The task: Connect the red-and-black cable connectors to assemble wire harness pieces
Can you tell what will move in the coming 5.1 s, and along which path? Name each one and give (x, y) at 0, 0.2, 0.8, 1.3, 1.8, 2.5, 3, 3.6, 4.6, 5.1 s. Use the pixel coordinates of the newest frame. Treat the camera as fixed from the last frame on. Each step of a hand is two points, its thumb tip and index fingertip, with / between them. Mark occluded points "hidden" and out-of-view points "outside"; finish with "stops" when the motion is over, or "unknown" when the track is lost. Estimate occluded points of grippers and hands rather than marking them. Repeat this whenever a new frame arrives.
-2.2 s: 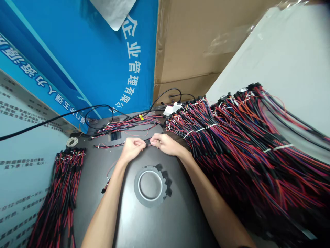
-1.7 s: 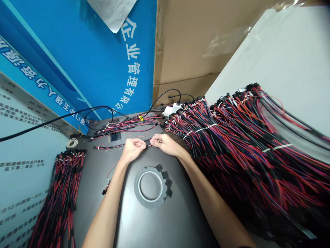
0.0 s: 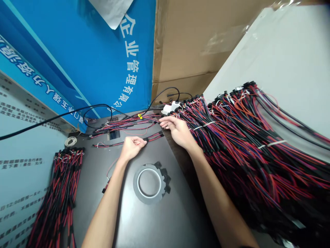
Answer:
right hand: (168, 125)/(159, 122) (175, 120)/(167, 115) (156, 143)/(146, 137) (149, 141)/(145, 136) (149, 141)/(151, 136) (150, 140)/(152, 137) (151, 140)/(147, 140) stops

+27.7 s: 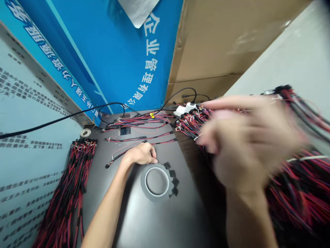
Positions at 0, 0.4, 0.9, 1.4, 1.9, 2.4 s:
roll of black tape: (157, 182) (157, 182) (157, 183) (162, 183) (167, 188) (165, 181)
left hand: (155, 164)/(155, 162) (150, 162)/(156, 165) (157, 166)/(154, 163) (160, 173)/(161, 167) (161, 177)/(158, 172) (157, 162)/(157, 161)
right hand: (200, 117)/(186, 113) (159, 171)/(162, 164) (160, 171)/(161, 164) (162, 177)/(161, 149) (162, 182)/(159, 150) (162, 171)/(163, 150)

